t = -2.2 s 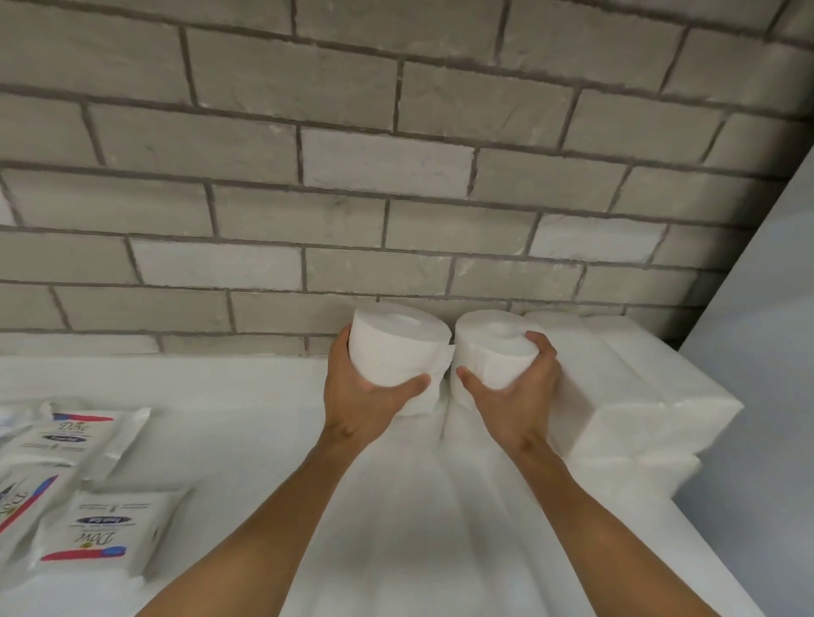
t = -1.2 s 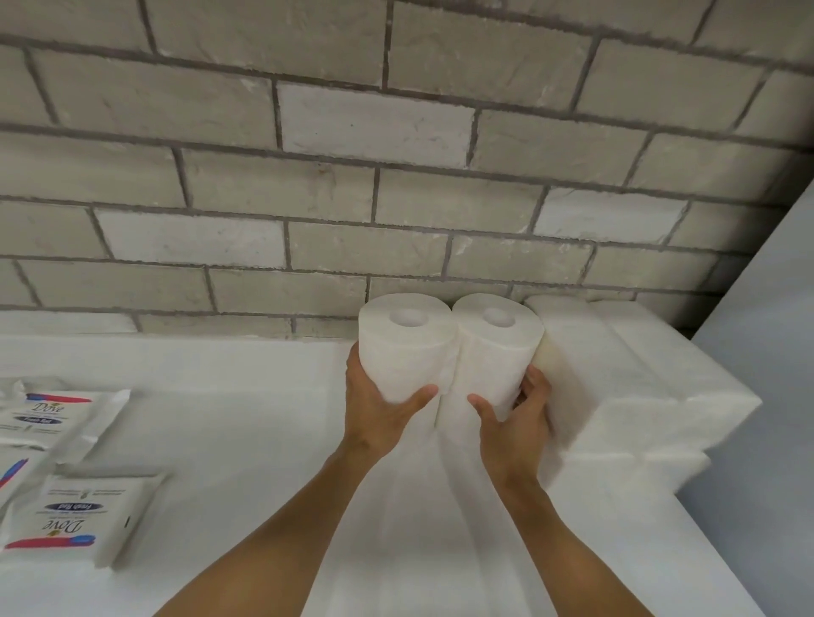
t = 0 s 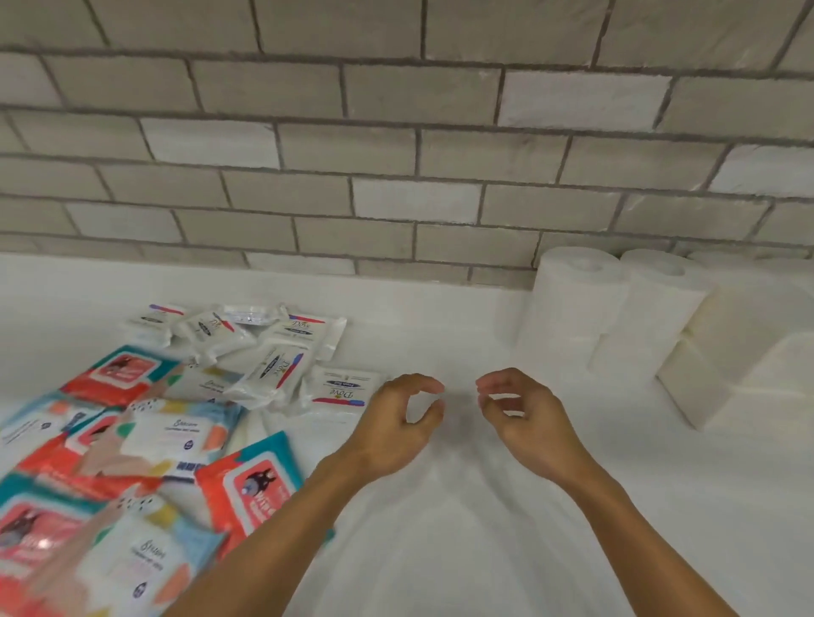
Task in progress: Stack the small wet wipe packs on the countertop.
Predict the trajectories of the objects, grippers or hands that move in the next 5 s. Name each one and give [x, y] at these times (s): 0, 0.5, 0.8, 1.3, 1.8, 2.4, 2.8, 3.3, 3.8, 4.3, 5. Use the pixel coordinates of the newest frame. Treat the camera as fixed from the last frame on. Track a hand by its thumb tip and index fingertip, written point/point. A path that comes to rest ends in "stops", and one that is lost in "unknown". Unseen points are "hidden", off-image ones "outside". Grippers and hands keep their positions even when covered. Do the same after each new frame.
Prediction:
small white Dove wipe pack: [341, 391] [341, 391] [343, 392] [344, 392] [291, 411] [212, 434] [169, 428] [164, 411] [216, 388] [310, 354] [406, 336]
small white Dove wipe pack: [272, 371] [272, 371] [272, 371] [272, 371] [272, 371] [272, 371] [277, 361] [278, 359] [335, 375] [435, 356] [473, 343]
left hand: [443, 403]/[447, 391] [286, 429]/[292, 415] [291, 411]/[290, 385] [312, 425]/[314, 401] [237, 357]/[242, 333] [184, 441]/[198, 420] [143, 436]/[156, 421] [143, 415]/[152, 401] [202, 390]/[207, 381] [304, 350]/[305, 343] [404, 333]/[404, 338]
right hand: [480, 397]/[477, 386] [351, 437]/[355, 416] [348, 401]/[383, 382] [342, 391]/[359, 392] [273, 380]/[303, 364] [258, 366]/[268, 368] [238, 365]/[309, 358] [240, 385]/[270, 375] [325, 377]/[342, 366] [431, 340]/[440, 341] [479, 331]/[500, 330]

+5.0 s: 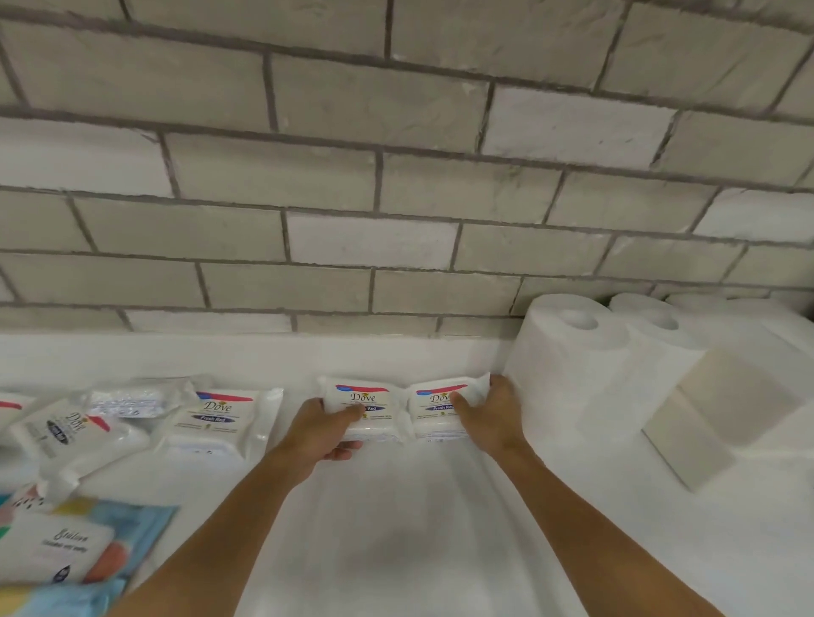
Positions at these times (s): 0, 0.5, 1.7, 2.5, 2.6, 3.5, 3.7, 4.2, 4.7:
small white Dove wipe pack: [219, 420] [219, 420] [219, 420] [219, 420] [219, 420] [222, 423] [198, 433] [91, 465] outside
left hand: [362, 408]/[362, 411] [369, 433]/[341, 396] [367, 427]/[356, 391] [261, 436]/[257, 423] [223, 437]/[221, 425] [173, 423]/[155, 418] [174, 430]/[151, 434] [107, 431]/[127, 436] outside/[10, 444]
right hand: [454, 396]/[477, 390] [442, 447]/[446, 417] [448, 435]/[447, 405] [342, 471]/[321, 482] [320, 483]/[284, 489] [221, 414]/[279, 419] [209, 423]/[234, 432] [110, 448]/[121, 448] [157, 361]/[185, 388]

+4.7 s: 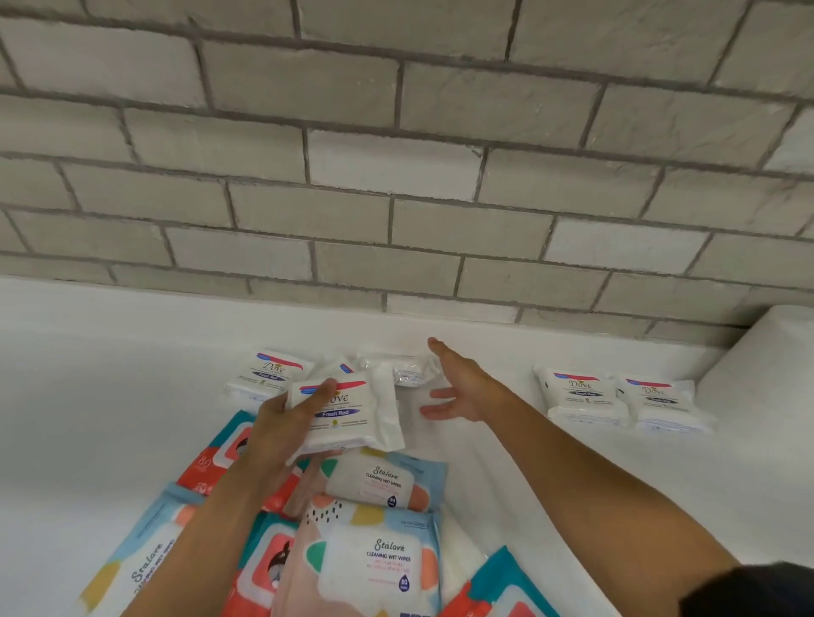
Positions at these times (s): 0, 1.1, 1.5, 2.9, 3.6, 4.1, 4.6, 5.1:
small white Dove wipe pack: [346, 411] [389, 412] [490, 419] [592, 384] stops
small white Dove wipe pack: [402, 369] [487, 408] [591, 436] [673, 393] stops
left hand: [340, 387]/[334, 394] [375, 394]/[381, 393] [471, 406]/[474, 397] [562, 363]/[565, 376] [563, 365]/[549, 386] [551, 400]/[554, 400] [451, 433]/[447, 419] [300, 382]/[300, 370]
right hand: [425, 339]/[432, 365] [501, 398]/[505, 390] [613, 428]/[607, 418] [680, 405]/[673, 404] [675, 416]/[667, 415] [676, 445]/[661, 434] [538, 474]/[519, 463] [393, 413]/[401, 403]

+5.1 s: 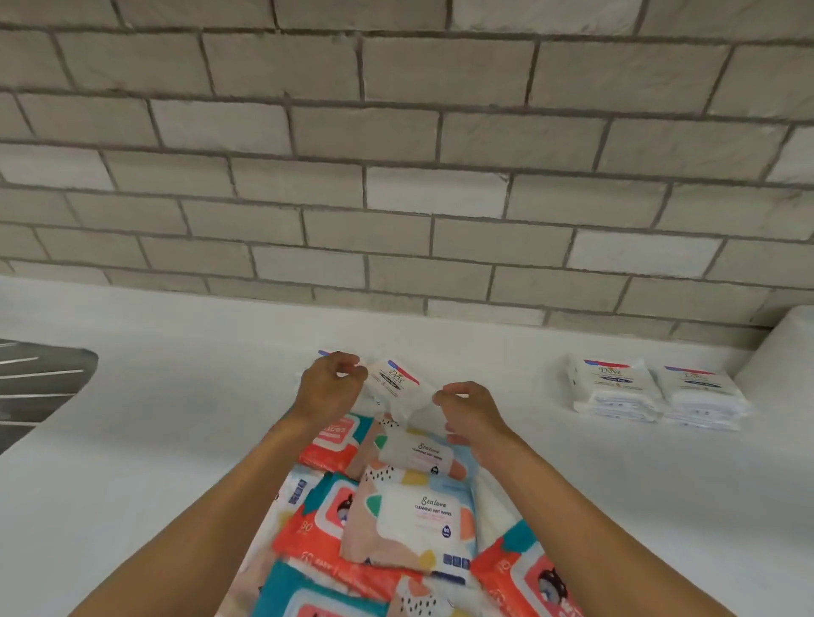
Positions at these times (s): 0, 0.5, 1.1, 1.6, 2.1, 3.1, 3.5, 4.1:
small white Dove wipe pack: [401, 385] [391, 382] [389, 386] [406, 393] [479, 389] [728, 386] [702, 371] [686, 371]
small white Dove wipe pack: [327, 356] [333, 371] [336, 371] [340, 378] [380, 361] [594, 375] [612, 364] [609, 365]
left hand: [359, 367]/[358, 359] [340, 364]/[316, 344] [357, 369]/[326, 368] [341, 369]/[321, 359] [381, 347]/[370, 343] [583, 353]/[581, 361] [597, 341]/[598, 352] [596, 349]/[565, 347]
right hand: [435, 394]/[441, 389] [386, 377]/[423, 382] [374, 387]/[416, 379] [397, 393]/[417, 381] [471, 388]/[488, 376] [740, 385]/[737, 364] [716, 361]/[699, 342] [703, 366]/[672, 341]

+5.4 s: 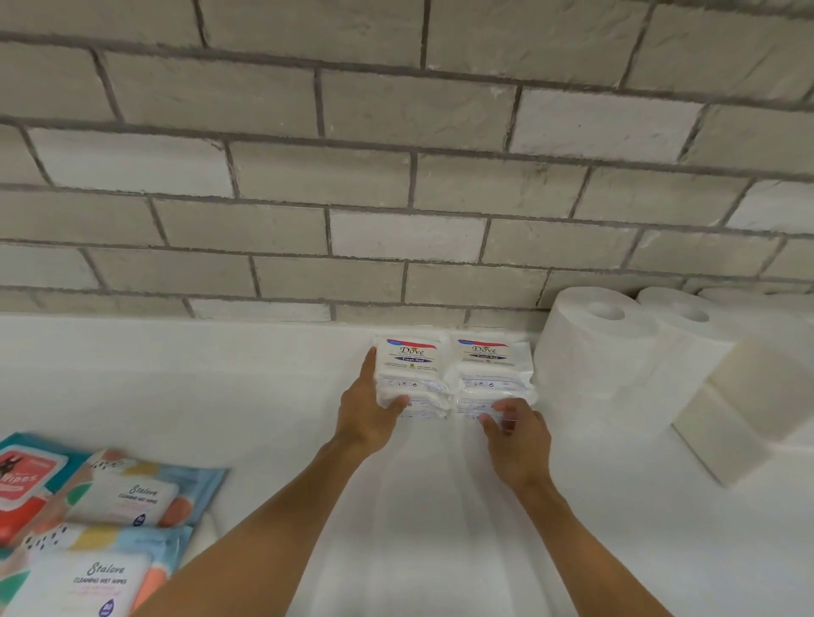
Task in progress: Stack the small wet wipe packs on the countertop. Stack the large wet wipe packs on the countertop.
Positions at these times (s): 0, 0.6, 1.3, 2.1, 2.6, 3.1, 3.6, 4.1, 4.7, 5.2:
large pastel Stalove wipe pack: hidden outside outside outside outside outside outside outside outside [44, 420]
large pastel Stalove wipe pack: [83, 575] [83, 575] [83, 575] [83, 575] [83, 575] [83, 575] [82, 602] [31, 616] [105, 526] [272, 395]
left hand: [411, 395]/[382, 352] [331, 420]/[323, 397] outside outside outside outside outside outside outside [14, 438]/[12, 417]
right hand: [482, 419]/[492, 408] [408, 473]/[411, 466] outside outside outside [32, 613]/[23, 616] [32, 611]/[153, 548] outside/[86, 562] [118, 533]/[165, 488] [290, 385]/[323, 362]

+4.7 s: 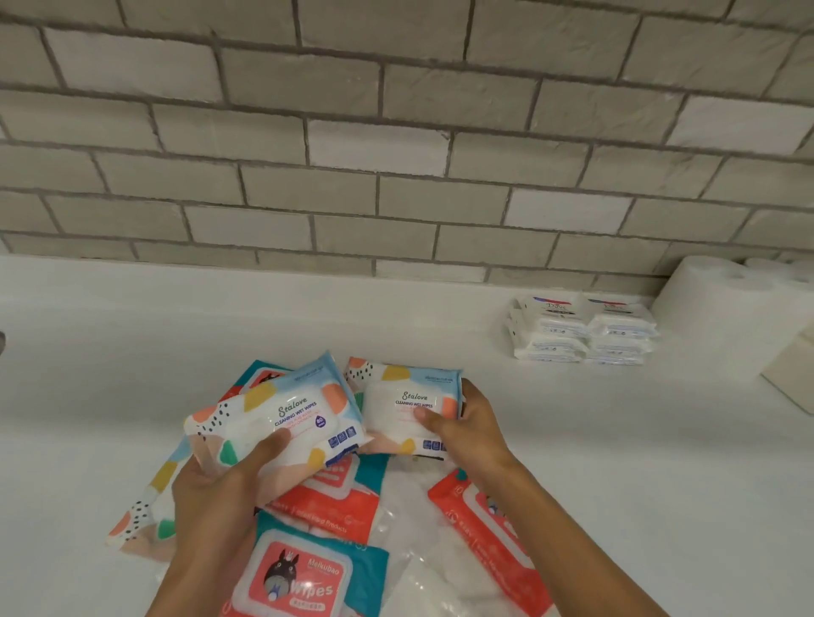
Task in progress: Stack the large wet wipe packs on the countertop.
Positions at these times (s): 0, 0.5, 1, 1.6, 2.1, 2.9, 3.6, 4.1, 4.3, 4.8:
large pastel Stalove wipe pack: [280, 426] [353, 326] [373, 303] [410, 309] [454, 324] [471, 333] stops
large pastel Stalove wipe pack: [403, 407] [467, 335] [468, 337] [474, 338] [474, 356] stops
left hand: [293, 424]/[247, 422] [358, 339]/[342, 328] [376, 311]/[364, 303] [408, 310]/[403, 302] [450, 321]/[445, 312] [447, 331]/[433, 337] [394, 344]/[404, 338] [348, 401]/[346, 376] [345, 407]/[338, 377] [350, 409]/[349, 388]
right hand: [415, 411]/[430, 386] [482, 325]/[499, 310] [484, 335]/[500, 297] [468, 346]/[474, 335] [488, 358]/[492, 323] [489, 385]/[482, 349] [420, 376]/[421, 361] [382, 409]/[407, 386] [381, 408]/[411, 382] [384, 405]/[436, 367]

